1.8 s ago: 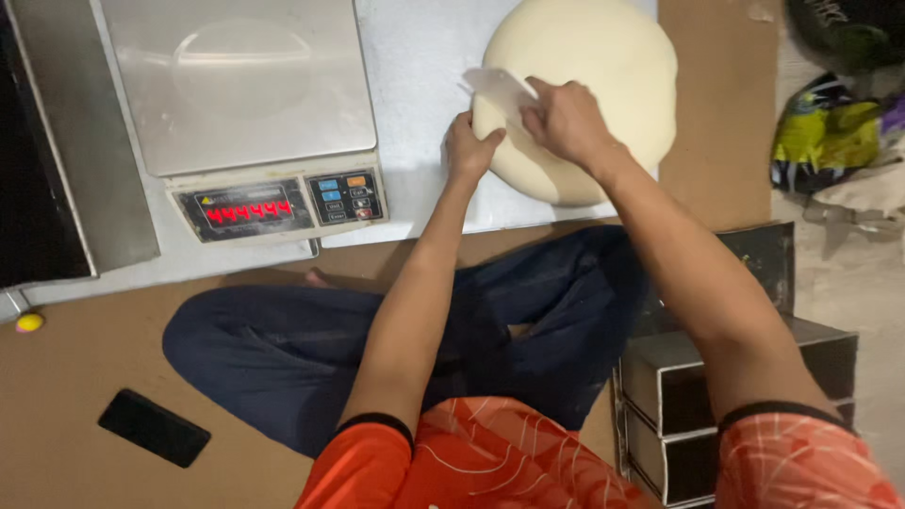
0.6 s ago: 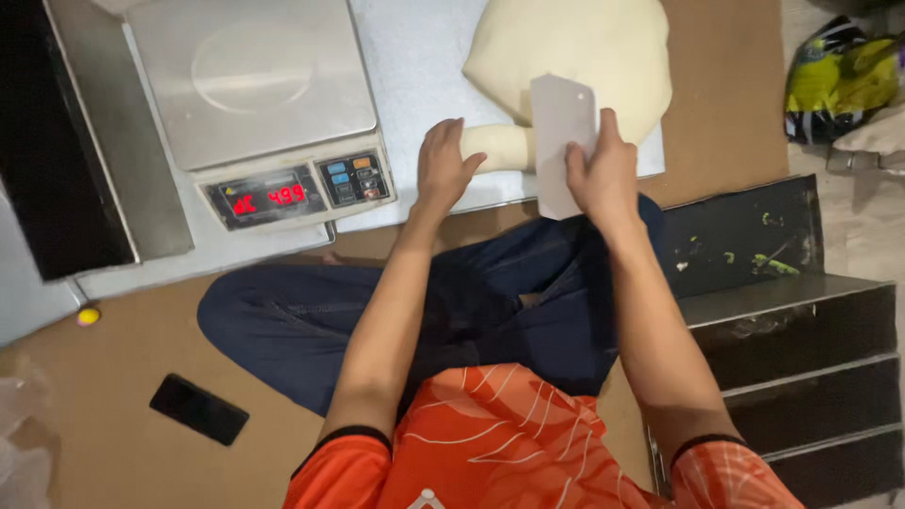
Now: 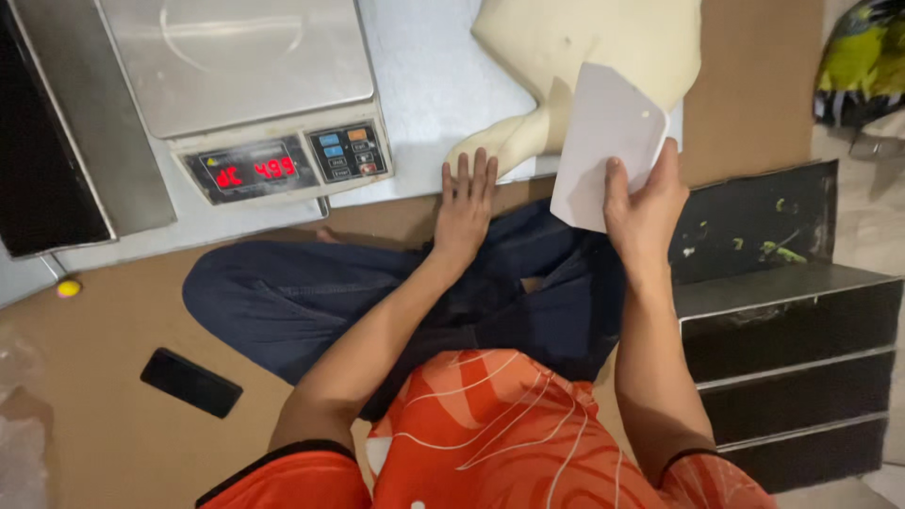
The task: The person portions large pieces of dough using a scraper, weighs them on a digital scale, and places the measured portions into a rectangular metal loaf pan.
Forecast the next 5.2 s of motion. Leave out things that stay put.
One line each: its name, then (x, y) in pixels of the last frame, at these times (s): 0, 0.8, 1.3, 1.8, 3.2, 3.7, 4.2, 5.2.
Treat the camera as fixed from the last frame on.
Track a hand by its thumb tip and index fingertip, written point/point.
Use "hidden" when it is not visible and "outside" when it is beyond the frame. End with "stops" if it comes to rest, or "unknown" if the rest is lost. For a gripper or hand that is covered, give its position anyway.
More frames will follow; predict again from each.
white plastic dough scraper: (605, 147) (555, 129) (529, 128) (534, 130) (565, 97) (528, 100) (464, 151) (497, 50)
large mound of dough: (591, 57) (598, 28) stops
small dough portion: hidden hidden (487, 125) (491, 125) (253, 78) (253, 78) (227, 84) (454, 73)
small dough portion: hidden hidden hidden hidden (530, 129) (497, 124) (312, 18) (312, 18)
left hand: (485, 196)/(493, 160) (491, 119)/(459, 67) (498, 132)/(489, 105) (501, 130)/(489, 103) (546, 137)/(523, 119) (515, 133)/(487, 93) (348, 54)/(285, 21) (466, 61)/(443, 44)
right hand: (619, 161)/(645, 153) (568, 133)/(586, 123) (542, 131)/(560, 116) (546, 131)/(565, 98) (593, 116)/(603, 77) (532, 104)/(549, 72) (491, 163)/(479, 123) (475, 68)/(489, 28)

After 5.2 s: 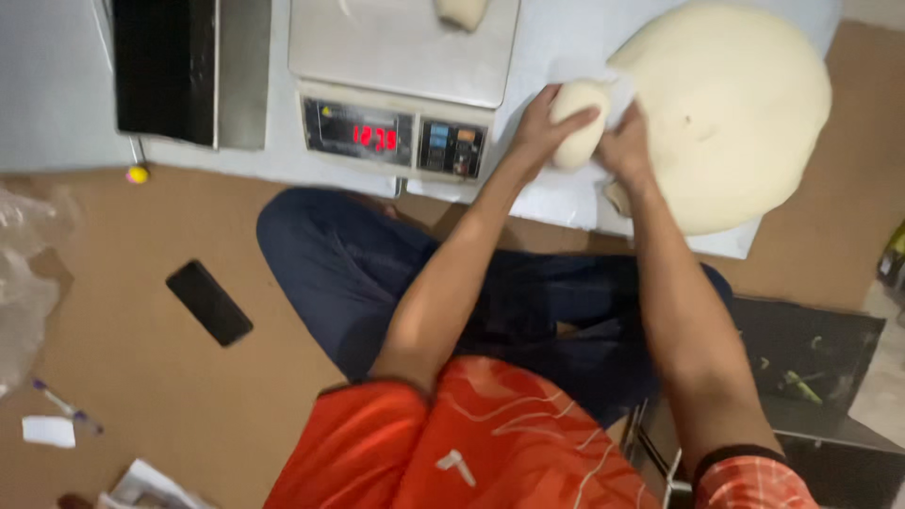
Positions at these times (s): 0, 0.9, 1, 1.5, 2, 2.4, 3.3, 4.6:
white plastic dough scraper: (617, 113) (624, 89) (624, 87) (591, 92) (558, 179) (631, 86) (625, 73) (644, 56)
small dough portion: (577, 122) (363, 36) (363, 36) (363, 36) (394, 52) (420, 66) (588, 105) (340, 26)
small dough portion: (460, 13) (591, 68) (587, 65) (564, 114) (429, 9) (429, 9) (429, 9) (422, 14)
left hand: (591, 115)/(572, 91) (609, 83)/(569, 54) (611, 79)/(566, 43) (581, 98)/(572, 48) unknown
right hand: (590, 121)/(615, 91) (634, 87)/(662, 53) (635, 85)/(670, 50) (582, 106)/(600, 84) (576, 187)/(569, 152) (648, 93)/(669, 63) (639, 67)/(655, 40) (658, 46)/(701, 12)

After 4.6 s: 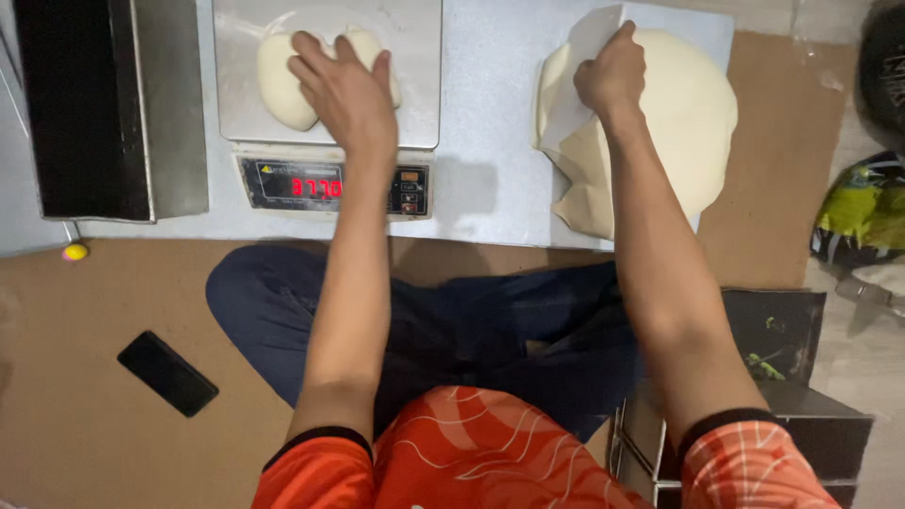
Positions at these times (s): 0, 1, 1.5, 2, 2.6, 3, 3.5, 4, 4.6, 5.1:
white plastic dough scraper: (583, 78) (549, 139) (540, 165) (591, 77) (564, 78) (520, 139) (527, 173) (579, 180) (528, 194) (513, 195)
small dough portion: (287, 81) (240, 48) (279, 71) (279, 71) (279, 71) (279, 71) (291, 48) (507, 207) (499, 192) (456, 205)
small dough portion: (366, 64) (371, 75) (381, 73) (541, 76) (533, 77) (472, 83) (358, 95) stops
left hand: (383, 55)/(341, 49) (260, 43)/outside (370, 53)/(350, 66) (550, 91)/(527, 45) (569, 100)/(531, 70) unknown
right hand: (594, 68)/(628, 34) (561, 129)/(585, 117) (543, 167)/(556, 131) (594, 88)/(622, 60) (578, 80)/(598, 43) (534, 132)/(553, 111) (537, 188)/(542, 144) (596, 172)/(610, 151) (541, 185)/(552, 162) (522, 182)/(546, 153)

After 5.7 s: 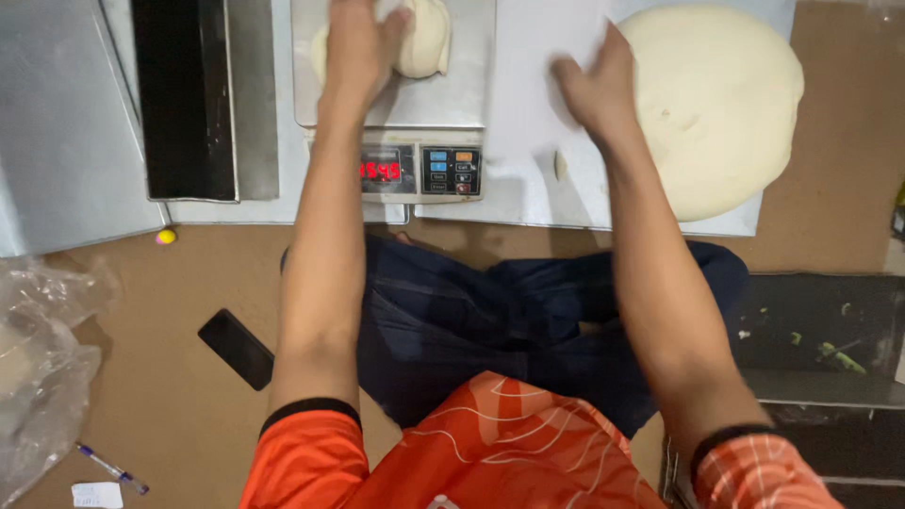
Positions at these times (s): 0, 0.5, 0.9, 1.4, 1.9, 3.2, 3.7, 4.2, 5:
white plastic dough scraper: (544, 85) (621, 96) (587, 163) (590, 192) (594, 187) (495, 201) (495, 201) (525, 211) (439, 43)
small dough portion: (325, 54) (325, 54) (325, 54) (325, 54) (325, 54) (325, 54) (325, 54) (325, 54) (363, 72)
small dough portion: (420, 35) (571, 134) (556, 162) (560, 175) (568, 183) (224, 177) (220, 176) stops
left hand: (403, 10)/outside (593, 130)/(568, 113) (575, 166)/(538, 157) (577, 214)/(552, 125) (588, 186)/(547, 145) (249, 155)/(234, 159) (252, 160)/(246, 145) (319, 67)/(312, 74) (392, 68)/(348, 43)
right hand: (561, 60)/(568, 30) (595, 70)/(609, 38) (586, 166)/(611, 138) (598, 190)/(629, 170) (603, 181)/(632, 163) (249, 219)/(216, 191) (235, 207)/(211, 189) (516, 211)/(575, 181) (463, 17)/outside

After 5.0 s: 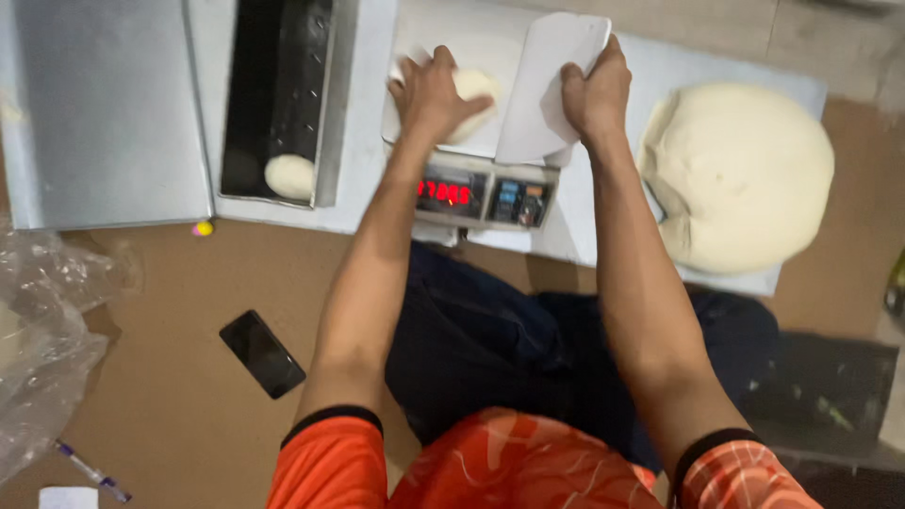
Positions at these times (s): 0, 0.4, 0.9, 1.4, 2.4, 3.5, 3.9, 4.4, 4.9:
white plastic dough scraper: (549, 88) (502, 105) (492, 103) (481, 120) (481, 120) (475, 108) (755, 163) (749, 117) (721, 90)
small dough portion: (467, 102) (462, 98) (401, 117) (312, 136) (303, 142) (293, 138) stops
left hand: (491, 101)/(451, 71) (503, 66)/(469, 7) (413, 102)/(394, 79) (328, 147)/(330, 125) (319, 141)/(315, 125) (262, 85)/(264, 71) (612, 256)/(619, 239) (680, 108)/(663, 84) (699, 103)/(684, 74)
right hand: (574, 66)/(589, 42) (525, 89)/(540, 67) (511, 93)/(539, 78) (318, 225)/(303, 189) (296, 204)/(305, 197) (479, 160)/(489, 56) (777, 163)/(793, 149) (762, 123)/(775, 101) (729, 93)/(748, 56)

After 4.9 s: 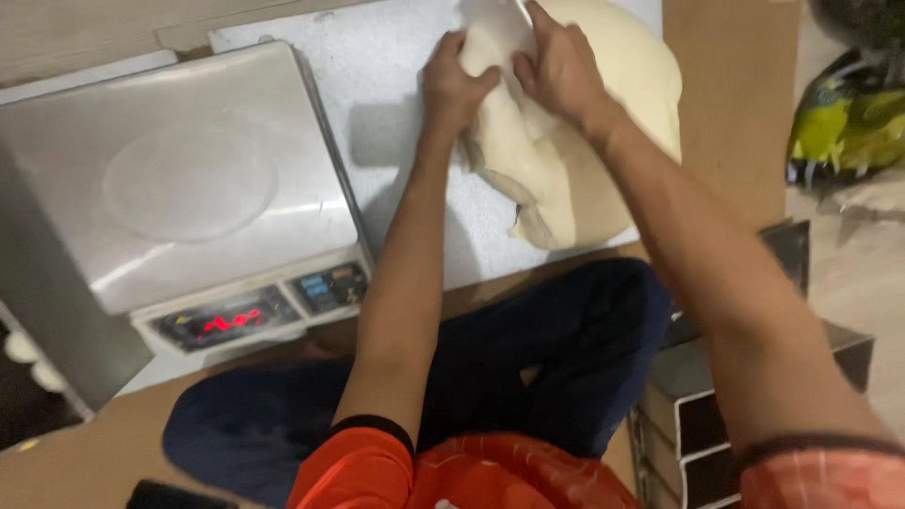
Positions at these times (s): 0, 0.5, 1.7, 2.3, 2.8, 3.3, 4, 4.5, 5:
white plastic dough scraper: (512, 49) (533, 127) (462, 212) (478, 205) (463, 184) (442, 254) (483, 210) (467, 224) (469, 279)
large mound of dough: (580, 116) (590, 145) stops
small dough portion: hidden hidden (410, 241) (184, 224) (184, 224) (323, 221) (446, 218) (420, 265) (156, 224)
small dough portion: hidden hidden hidden (441, 192) (418, 205) (249, 192) (249, 192) (249, 192) (276, 118)
left hand: (499, 68)/(469, 35) (454, 218)/(357, 193) (401, 280)/(361, 250) (440, 208)/(402, 186) (426, 220)/(398, 184) unknown
right hand: (520, 55)/outside (522, 128)/(533, 75) (455, 238)/(467, 199) (486, 208)/(496, 170) (457, 210)/(480, 176) (449, 263)/(437, 224) (494, 217)/(503, 175) (466, 233)/(481, 198) (471, 267)/(461, 234)

